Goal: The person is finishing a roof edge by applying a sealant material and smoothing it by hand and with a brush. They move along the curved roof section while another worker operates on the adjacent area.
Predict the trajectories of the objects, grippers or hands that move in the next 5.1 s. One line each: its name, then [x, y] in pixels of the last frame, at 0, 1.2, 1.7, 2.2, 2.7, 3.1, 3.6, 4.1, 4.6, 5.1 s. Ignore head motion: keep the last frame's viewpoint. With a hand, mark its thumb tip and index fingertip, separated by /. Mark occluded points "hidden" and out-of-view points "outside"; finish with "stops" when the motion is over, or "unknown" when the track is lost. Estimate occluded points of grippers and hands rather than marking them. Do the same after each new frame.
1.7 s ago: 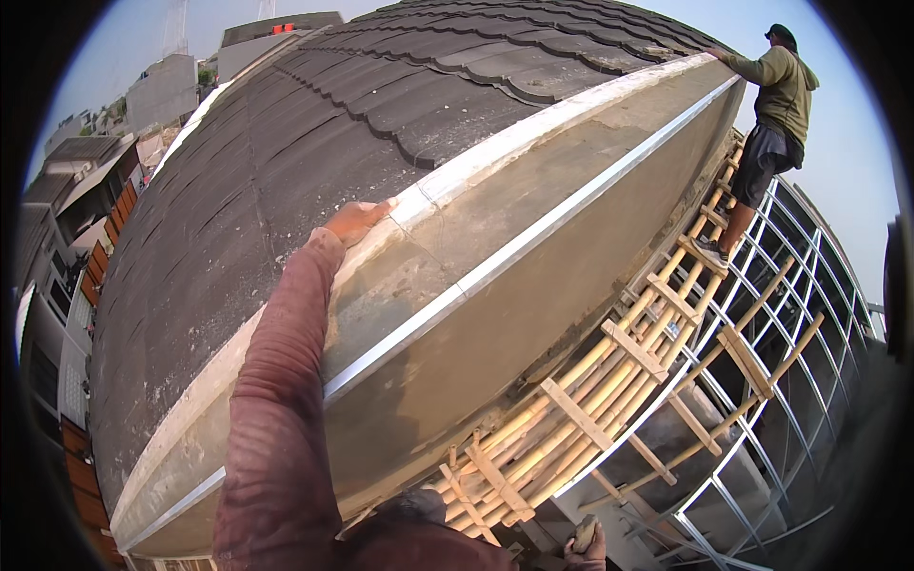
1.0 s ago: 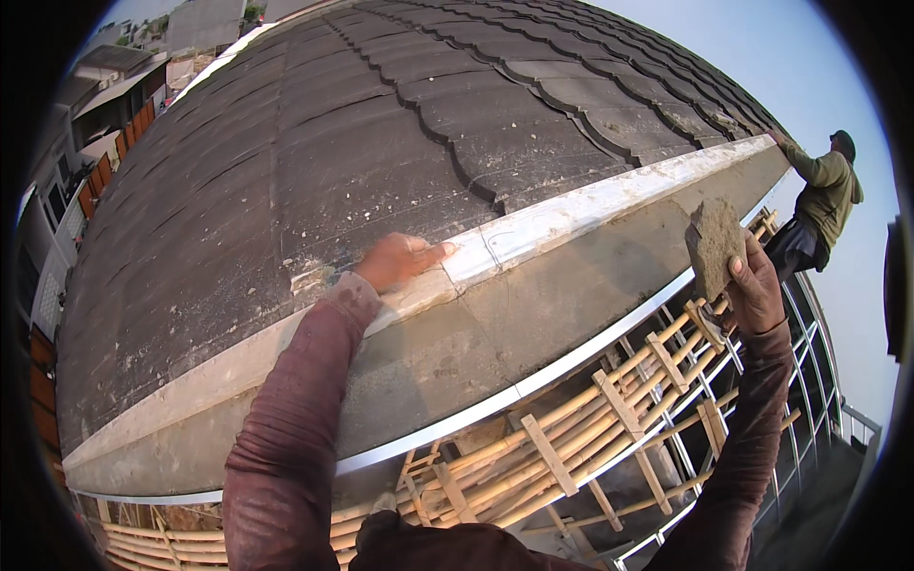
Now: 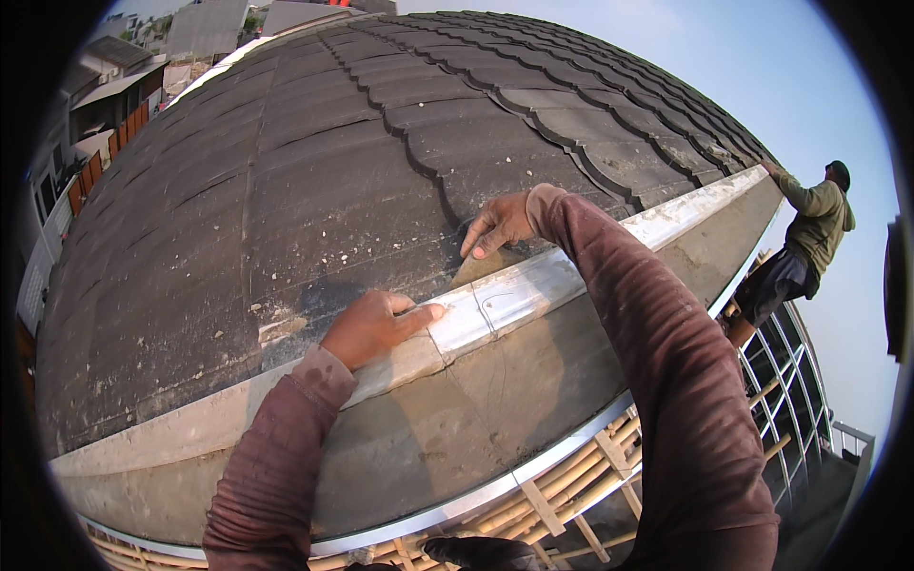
flat chunk of mortar: [484, 264] [480, 267] [471, 275] [477, 273] [476, 274] [477, 273] [475, 272] [459, 274] hidden hidden
left hand: [442, 315]/[412, 323] [445, 314]/[411, 318] [444, 313]/[415, 319] [444, 307]/[414, 329] [431, 297]/[419, 322] stops
right hand: [476, 264]/[467, 255] [443, 244]/[478, 247] [445, 274]/[465, 255] [446, 269]/[476, 260] [446, 272]/[475, 266] [448, 272]/[474, 266] [450, 267]/[475, 261] [433, 263]/[461, 259] [456, 276]/[482, 274] [462, 274]/[492, 274]

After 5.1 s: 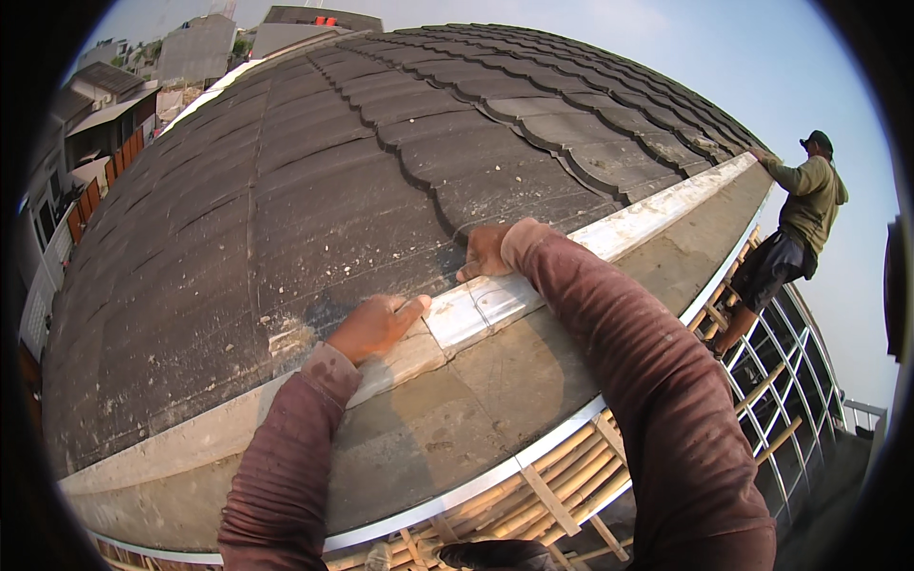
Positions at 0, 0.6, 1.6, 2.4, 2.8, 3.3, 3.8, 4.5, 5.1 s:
left hand: [429, 301]/[410, 321] [424, 303]/[411, 316] [429, 376]/[408, 297] [427, 368]/[414, 301] [421, 366]/[408, 301] [432, 367]/[414, 304] [426, 364]/[410, 304] [430, 363]/[413, 300] [436, 365]/[417, 304]
right hand: [457, 278]/[487, 277] [483, 281]/[495, 265] [462, 349]/[436, 286] [466, 350]/[442, 297] [464, 350]/[442, 298] [467, 273]/[475, 258] [489, 296]/[507, 286] [488, 324]/[494, 294] [503, 320]/[490, 292]

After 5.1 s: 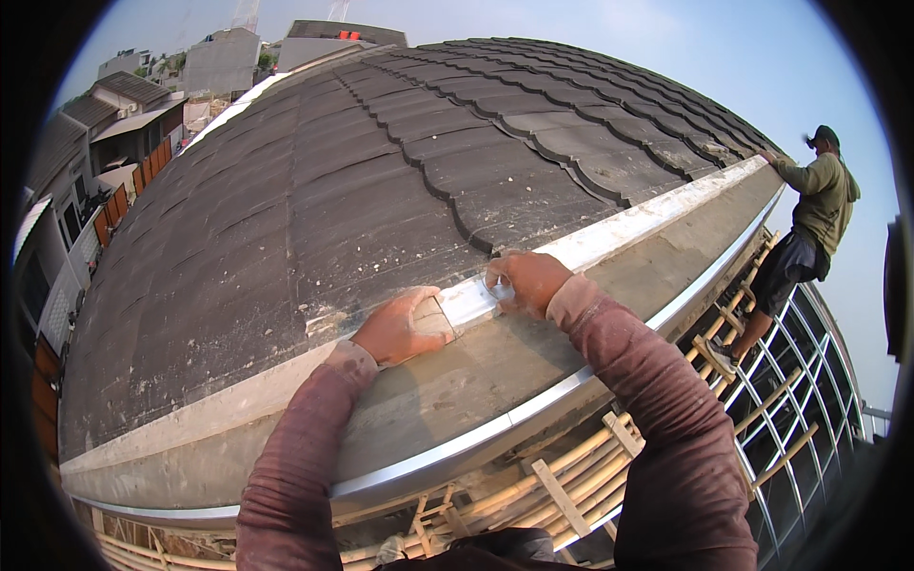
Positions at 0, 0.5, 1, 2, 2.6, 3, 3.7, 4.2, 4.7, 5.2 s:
left hand: [447, 342]/[434, 294] [469, 320]/[434, 292] [478, 320]/[469, 274] [488, 309]/[469, 275] [481, 267]/[461, 238] [509, 267]/[494, 234] [509, 258]/[494, 226] [393, 410]/[369, 359] [358, 412]/[338, 373] [495, 290]/[462, 265]
right hand: [506, 308]/[496, 284] [500, 311]/[496, 288] [500, 313]/[495, 287] [567, 327]/[578, 309] [647, 442]/[661, 433] [568, 529]/[586, 533] [522, 559]/[525, 570] [497, 567]/outside [510, 562]/outside outside

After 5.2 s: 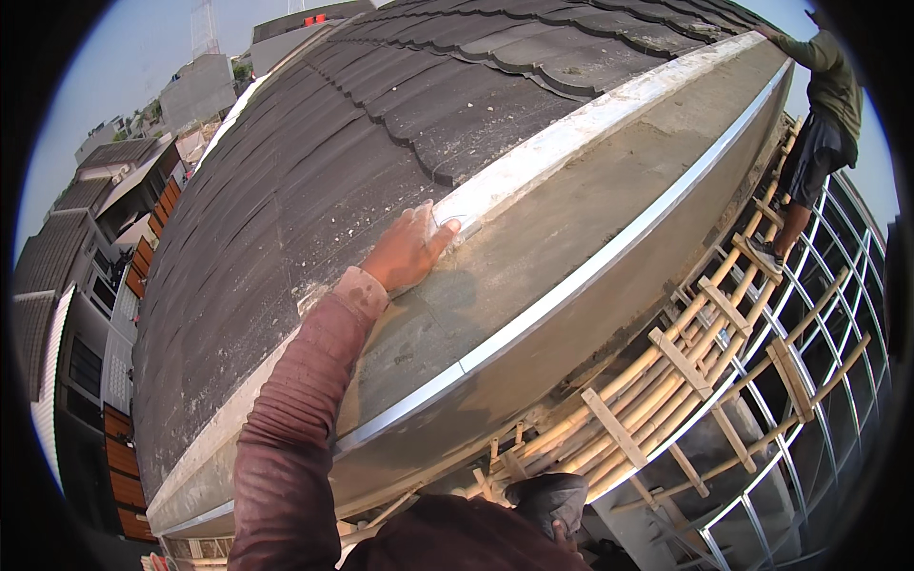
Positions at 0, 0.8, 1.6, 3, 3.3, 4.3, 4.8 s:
left hand: [453, 227]/[424, 209] [447, 227]/[420, 205] [437, 224]/[435, 213] [458, 198]/[445, 174] [564, 176]/[546, 145] [552, 177]/[537, 143] [554, 170]/[533, 140]
right hand: [553, 521]/[564, 532] [556, 513]/[566, 527] [600, 428]/[616, 417] [568, 146]/[580, 132] [563, 146]/[577, 139] [634, 396]/[654, 382] [547, 491]/[568, 500]

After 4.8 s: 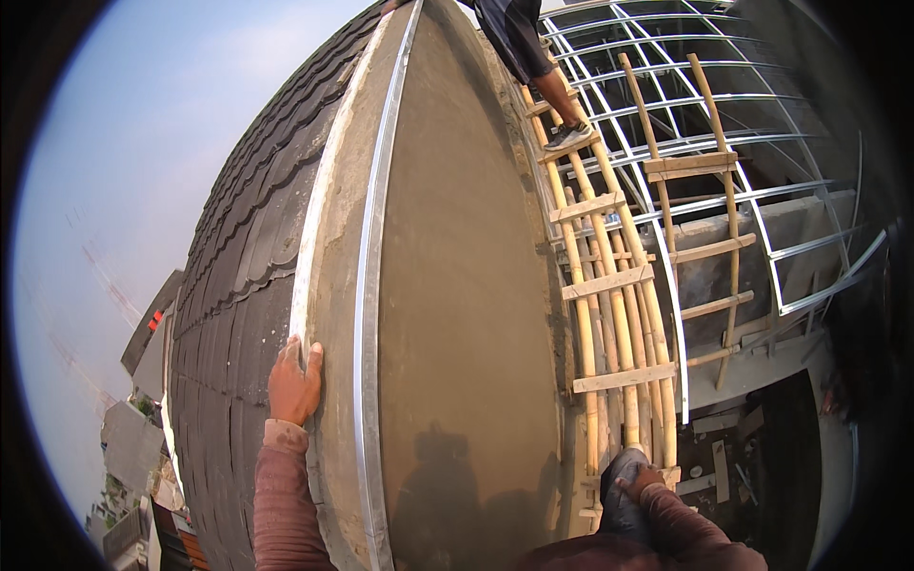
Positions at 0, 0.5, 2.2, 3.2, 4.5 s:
left hand: [313, 350]/[291, 340] [295, 331]/[288, 339] [283, 314]/[276, 331] [302, 351]/[293, 346] [452, 541]/[449, 488]
right hand: [614, 484]/[642, 465] [642, 478]/[653, 468] [614, 377]/[614, 376] [665, 383]/[665, 393] [553, 449]/[542, 444]

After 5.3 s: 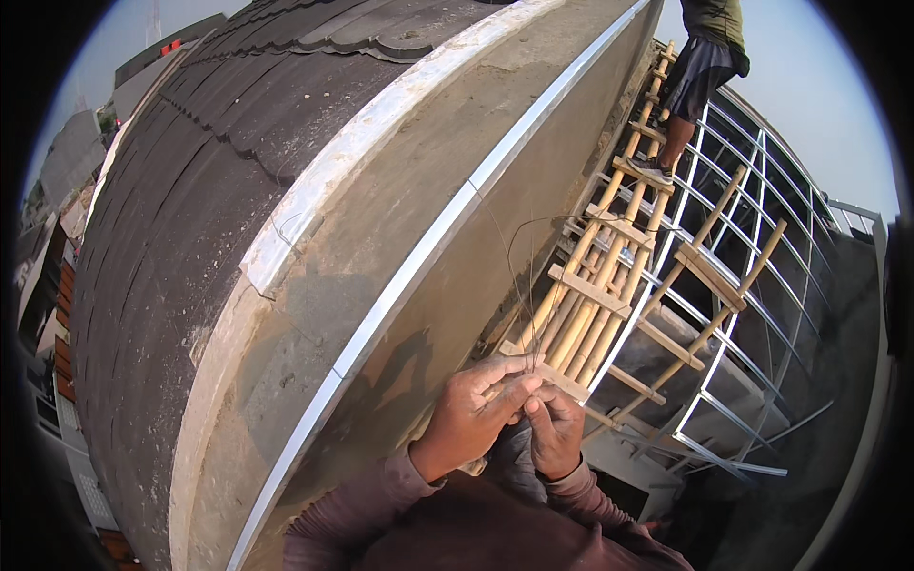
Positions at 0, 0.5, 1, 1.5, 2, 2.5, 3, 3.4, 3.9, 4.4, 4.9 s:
thin tie wire: [528, 307] [572, 372] [589, 389] [566, 437] hidden hidden hidden hidden hidden hidden hidden
left hand: [534, 385]/[539, 368] [581, 341]/[584, 334] [609, 356]/[613, 348] [579, 401]/[585, 405] [592, 326]/[601, 331] [553, 380]/[551, 380] [488, 431]/[490, 427] [526, 453]/[531, 448] [544, 471]/[544, 469] [519, 434]/[524, 432] [537, 497]/[533, 496]
right hand: [531, 401]/[518, 400] [571, 431]/[557, 427] [569, 456]/[563, 456] [551, 476]/[549, 479] [559, 534]/[561, 520] [553, 564]/[544, 560] [613, 514]/[604, 516] [588, 487]/[577, 496] [566, 460]/[561, 470] [595, 478]/[584, 490] [567, 482]/[553, 493]

